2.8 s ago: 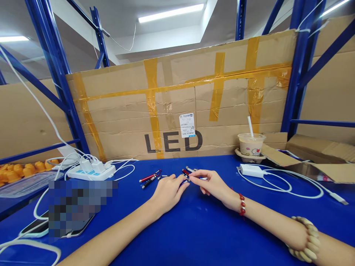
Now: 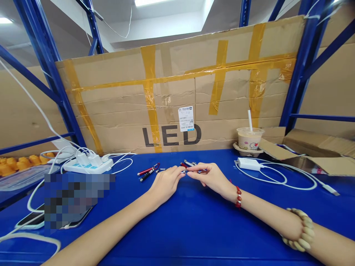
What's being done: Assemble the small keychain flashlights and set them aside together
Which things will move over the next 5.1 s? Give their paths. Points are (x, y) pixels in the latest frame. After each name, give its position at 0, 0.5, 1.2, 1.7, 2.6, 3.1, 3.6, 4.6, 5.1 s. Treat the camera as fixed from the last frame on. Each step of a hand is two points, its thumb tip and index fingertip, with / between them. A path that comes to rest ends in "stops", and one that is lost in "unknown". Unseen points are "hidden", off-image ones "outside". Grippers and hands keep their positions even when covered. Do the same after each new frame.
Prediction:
blue keychain flashlight: (184, 172) (185, 175) (185, 173) (186, 180) (185, 175) (186, 175) (186, 175) (183, 170) (180, 171)
small silver flashlight head: hidden hidden (190, 173) (190, 179) hidden hidden hidden (188, 169) (186, 191)
left hand: (183, 174)/(186, 172) (186, 177)/(190, 174) (185, 176)/(189, 174) (187, 181)/(188, 183) (185, 178)/(190, 173) (185, 177)/(191, 172) (186, 177)/(192, 173) (183, 172)/(187, 169) (183, 172)/(186, 170)
right hand: (188, 174)/(186, 171) (189, 176)/(189, 177) (190, 175)/(190, 175) (189, 182)/(194, 184) (188, 177)/(193, 179) (188, 175)/(193, 178) (188, 175)/(195, 178) (189, 172)/(189, 168) (187, 179)/(186, 177)

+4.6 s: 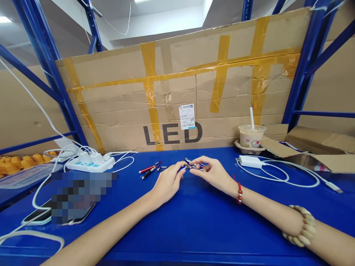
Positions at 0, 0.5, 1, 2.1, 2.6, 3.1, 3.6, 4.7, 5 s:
blue keychain flashlight: (184, 168) (181, 169) (182, 171) (182, 174) (185, 172) (185, 171) (186, 172) (185, 173) (186, 178)
small silver flashlight head: (189, 167) (188, 189) hidden (190, 174) (189, 170) (189, 171) (190, 172) (188, 172) (189, 178)
left hand: (184, 170)/(188, 166) (184, 169)/(187, 168) (185, 173)/(187, 168) (187, 173)/(187, 170) (187, 173)/(189, 170) (187, 174)/(188, 172) (187, 175)/(192, 172) (186, 173)/(192, 171) (188, 179)/(193, 179)
right hand: (190, 170)/(190, 165) (188, 176)/(187, 175) (187, 188)/(186, 187) (192, 174)/(191, 175) (192, 170)/(191, 169) (192, 169)/(192, 169) (191, 172)/(191, 172) (192, 174)/(190, 173) (193, 176)/(192, 181)

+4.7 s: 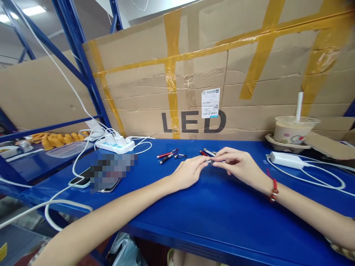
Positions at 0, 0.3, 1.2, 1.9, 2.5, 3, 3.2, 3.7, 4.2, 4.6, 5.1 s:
blue keychain flashlight: (206, 163) (208, 168) (210, 167) (205, 164) (194, 156) (194, 154) (193, 154) (196, 157) (194, 154) (197, 157) (197, 156)
small silver flashlight head: (210, 162) (211, 168) (214, 167) (211, 164) hidden hidden hidden hidden (196, 146) (200, 149) (200, 149)
left hand: (207, 163)/(214, 161) (209, 169)/(214, 170) (211, 168)/(212, 169) (210, 166)/(213, 161) (200, 155)/(200, 154) (199, 154)/(197, 154) (198, 154)/(196, 154) (204, 156)/(198, 161) (205, 156)/(198, 159) (208, 161)/(201, 162) (207, 159)/(200, 162)
right hand: (215, 164)/(212, 163) (217, 166)/(214, 171) (216, 167)/(221, 172) (213, 165)/(212, 164) (216, 166)/(214, 154) (224, 162)/(225, 160) (227, 161)/(224, 161) (225, 158)/(224, 160) (210, 166)/(208, 163) (211, 165)/(205, 160) (211, 167)/(204, 159)

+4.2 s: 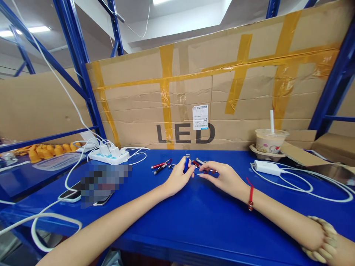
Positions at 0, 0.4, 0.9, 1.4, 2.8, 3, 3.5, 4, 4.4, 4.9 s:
blue keychain flashlight: (186, 163) (189, 167) (189, 166) (190, 167) (196, 169) (195, 173) (195, 169) (190, 171) (191, 174) (185, 172)
left hand: (196, 165)/(190, 168) (198, 170)/(192, 171) (198, 169)/(192, 171) (200, 168)/(193, 173) (201, 170)/(201, 174) (202, 172)/(201, 176) (200, 170)/(198, 176) (197, 169)/(198, 167) (197, 174)/(195, 171) (187, 171)/(183, 169)
right hand: (201, 175)/(199, 172) (202, 174)/(197, 170) (202, 175)/(195, 168) (199, 181)/(199, 180) (207, 166)/(200, 161) (206, 167)/(199, 162) (204, 167)/(197, 165) (203, 169)/(196, 161) (203, 174)/(195, 164) (203, 178)/(196, 171)

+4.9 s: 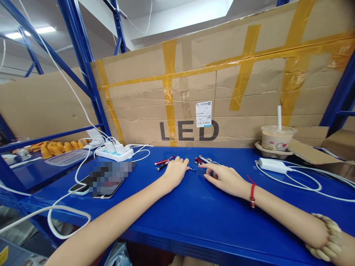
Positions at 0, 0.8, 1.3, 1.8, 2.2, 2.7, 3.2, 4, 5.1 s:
blue keychain flashlight: (187, 168) (159, 167) (163, 166) stops
red keychain flashlight: (199, 160) (199, 160) (199, 160) (199, 160) (199, 160) (199, 160) (201, 171) (215, 166) (209, 171)
left hand: (189, 167)/(186, 165) (180, 162)/(186, 159) (191, 166)/(194, 168) (191, 166)/(193, 168) (190, 167)/(193, 169) (191, 167)/(193, 169) (195, 169)/(196, 167) (188, 163)/(189, 161) (196, 171)/(196, 171)
right hand: (206, 174)/(198, 167) (209, 173)/(202, 165) (207, 178)/(201, 165) (205, 177)/(202, 167) (206, 176)/(201, 169) (206, 177)/(200, 172) (209, 176)/(204, 175) (208, 162)/(210, 162) (208, 174)/(203, 171)

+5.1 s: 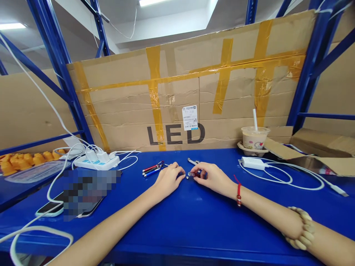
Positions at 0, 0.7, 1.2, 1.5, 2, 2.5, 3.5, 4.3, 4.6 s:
red keychain flashlight: (196, 174) (200, 171) (200, 172) (201, 170) (190, 174) (179, 169) (181, 171) (184, 171) (188, 173)
small silver flashlight cap: (187, 177) (187, 177) (187, 177) (187, 177) (187, 177) (187, 177) (190, 180) (191, 178) (191, 171)
left hand: (184, 175)/(185, 175) (189, 168)/(189, 168) (191, 169)/(189, 170) (192, 171)/(191, 167) (189, 175)/(191, 173) (182, 171)/(182, 169) (185, 172)/(186, 169) (187, 173)/(186, 171) (192, 177)/(190, 173)
right hand: (196, 178)/(191, 175) (195, 174)/(190, 171) (193, 176)/(188, 173) (194, 173)/(189, 170) (191, 177)/(187, 173) (191, 184)/(184, 177) (193, 182)/(190, 181) (193, 179)/(192, 179) (192, 170)/(191, 170)

